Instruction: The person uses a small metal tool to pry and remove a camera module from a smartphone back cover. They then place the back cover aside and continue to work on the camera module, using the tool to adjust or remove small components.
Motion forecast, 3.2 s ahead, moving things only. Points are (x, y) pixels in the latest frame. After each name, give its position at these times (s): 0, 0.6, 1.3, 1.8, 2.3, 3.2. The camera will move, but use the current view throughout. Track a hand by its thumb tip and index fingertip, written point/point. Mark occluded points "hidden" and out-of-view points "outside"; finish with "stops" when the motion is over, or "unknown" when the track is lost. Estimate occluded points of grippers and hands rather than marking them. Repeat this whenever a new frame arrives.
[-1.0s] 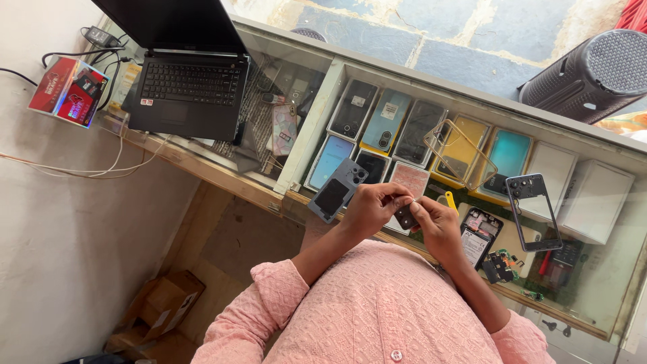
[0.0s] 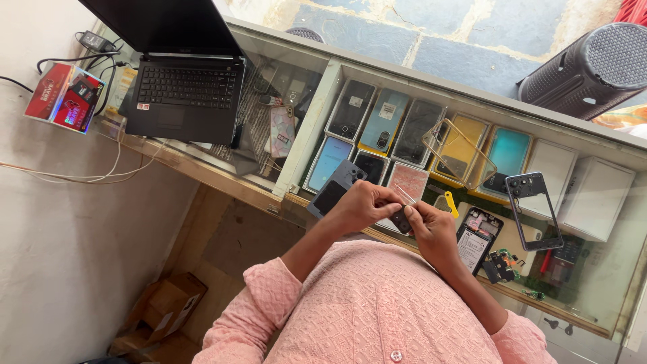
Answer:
left hand: (399, 208)/(402, 203) (395, 193)/(388, 198) (399, 204)/(402, 203) (400, 202)/(398, 207) (399, 199)/(394, 204) (402, 204)/(398, 208)

